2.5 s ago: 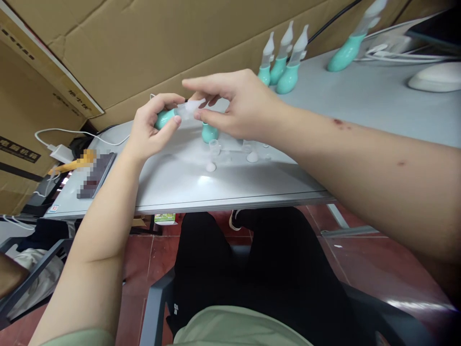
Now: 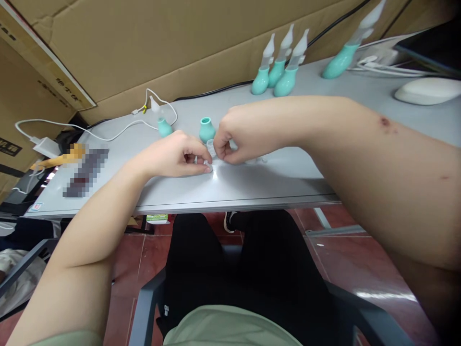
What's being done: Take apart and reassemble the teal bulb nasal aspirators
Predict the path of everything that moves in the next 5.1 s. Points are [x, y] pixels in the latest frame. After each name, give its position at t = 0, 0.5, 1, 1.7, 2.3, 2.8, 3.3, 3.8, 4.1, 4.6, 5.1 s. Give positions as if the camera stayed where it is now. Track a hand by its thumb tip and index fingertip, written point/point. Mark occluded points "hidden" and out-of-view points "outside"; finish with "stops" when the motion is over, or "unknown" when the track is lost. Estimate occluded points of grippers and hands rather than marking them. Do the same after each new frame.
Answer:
white silicone nozzle tip: [208, 165] [185, 118] [183, 108] [189, 108] [189, 107] [189, 107] [189, 110] [190, 113] stops
tiny clear valve piece: hidden [207, 109] [201, 99] [195, 104] hidden hidden hidden hidden hidden hidden hidden
left hand: [207, 170]/[209, 170] [191, 125]/[182, 117] [186, 113]/[178, 111] [189, 122]/[183, 111] [191, 123]/[183, 111] [189, 124]/[181, 111] [190, 126]/[183, 116] [190, 133]/[183, 117] [191, 133]/[185, 121] stops
right hand: [236, 153]/[229, 159] [213, 115]/[212, 116] [200, 106]/[204, 101] [190, 112]/[198, 109] [188, 112]/[197, 106] [190, 110]/[196, 103] [188, 116]/[199, 105] [189, 121]/[200, 110] [192, 121]/[200, 111] [191, 125]/[198, 111] [195, 121]/[201, 113]

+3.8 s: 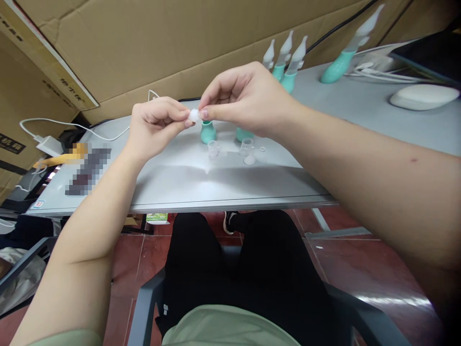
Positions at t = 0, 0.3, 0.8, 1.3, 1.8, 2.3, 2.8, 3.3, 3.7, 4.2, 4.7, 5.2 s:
white silicone nozzle tip: [194, 115] [196, 117] [194, 116] [197, 115] [208, 163] stops
clear plastic chamber: [213, 149] [213, 149] [213, 149] [213, 149] [213, 149] [213, 149] [214, 149] [191, 121] [189, 118] [192, 116] [191, 111] [191, 112]
small clear sealing ring: hidden hidden hidden hidden hidden hidden hidden [216, 148] [205, 124] [199, 113] stops
left hand: [193, 134]/[186, 119] [194, 134]/[188, 122] [193, 132]/[186, 119] [196, 131]/[189, 121] [202, 166]/[209, 166] [196, 147]/[203, 143] [213, 153]/[211, 151] [196, 120]/[186, 123] [195, 115]/[186, 117] [197, 121]/[192, 113] [194, 117]/[189, 110] [194, 118]/[190, 111]
right hand: [193, 122]/[202, 112] [195, 123]/[202, 113] [194, 126]/[201, 113] [198, 122]/[203, 115] [225, 134]/[224, 138] [225, 147]/[222, 144] [223, 152]/[229, 148] [233, 146]/[224, 150] [212, 125]/[204, 125] [200, 127]/[201, 113] [194, 123]/[200, 107] [196, 120]/[199, 113]

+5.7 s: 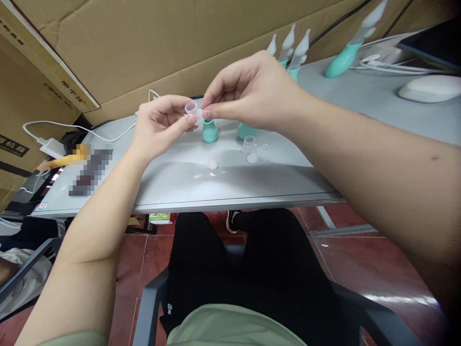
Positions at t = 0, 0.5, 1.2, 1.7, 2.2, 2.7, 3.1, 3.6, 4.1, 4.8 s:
teal rubber bulb: [210, 132] [210, 132] [210, 132] [210, 132] [210, 132] [210, 132] [210, 132] [210, 132] [213, 129] [198, 110]
clear plastic chamber: [194, 112] [194, 115] [195, 118] [196, 112] [200, 116] [202, 117] [200, 112] [204, 101] [222, 77] [213, 87]
left hand: [195, 120]/[193, 110] [196, 125]/[197, 111] [196, 130]/[197, 111] [191, 115]/[199, 111] [195, 124]/[202, 101] [194, 121]/[200, 100] [191, 119]/[189, 74] [197, 117]/[193, 76] [211, 129]/[211, 120] [207, 109]/[198, 105]
right hand: [199, 116]/[203, 111] [200, 123]/[203, 115] [200, 128]/[206, 121] [197, 131]/[195, 99] [198, 128]/[204, 117] [196, 128]/[207, 123] [196, 123]/[205, 120] [209, 105]/[216, 101] [225, 87]/[228, 76] [219, 91]/[220, 84]

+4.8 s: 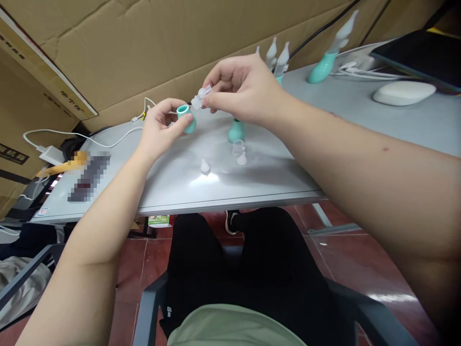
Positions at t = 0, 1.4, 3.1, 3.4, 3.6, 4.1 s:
teal rubber bulb: [186, 119] [174, 116] [174, 119] stops
clear plastic chamber: [201, 97] hidden [196, 111] stops
left hand: [196, 117]/[188, 113] [192, 116]/[187, 109] [188, 129]/[187, 108] [188, 130]/[187, 108] stops

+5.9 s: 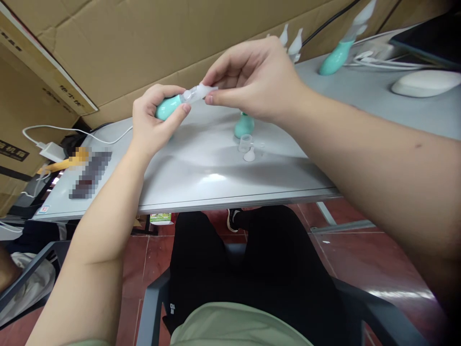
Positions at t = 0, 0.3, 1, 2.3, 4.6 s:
teal rubber bulb: [169, 108] [169, 107] [173, 114] [176, 112] [195, 129]
white silicone nozzle tip: [205, 91] [204, 92] [204, 103] [204, 95] [186, 99]
clear plastic chamber: [191, 95] [191, 95] [193, 107] [194, 100] [189, 113]
left hand: [189, 110]/[182, 97] [191, 109]/[182, 97] [189, 123]/[185, 105] [195, 115]/[189, 99] [239, 153]/[238, 158]
right hand: [202, 103]/[206, 89] [203, 96]/[202, 88] [204, 111]/[208, 106] [204, 99]/[201, 94] [235, 136]/[267, 120]

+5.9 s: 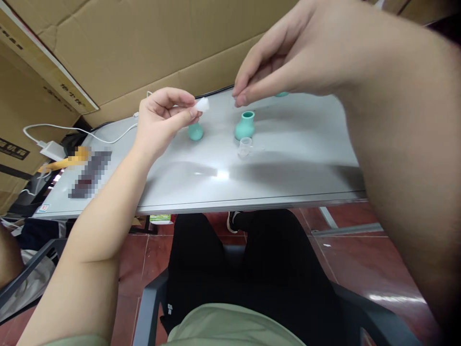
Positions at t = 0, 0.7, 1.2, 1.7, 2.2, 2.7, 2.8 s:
left hand: [200, 111]/[189, 105] [199, 106]/[188, 104] [200, 107]/[188, 101] [202, 108]/[194, 107] [203, 109]/[191, 108] [203, 113]/[193, 112] [203, 114]/[194, 114]
right hand: [236, 105]/[231, 92] [207, 105]/[212, 97] [207, 103]/[206, 100] [211, 99]/[208, 103] [210, 98]/[209, 103] [200, 111]/[210, 102] [202, 111]/[209, 103]

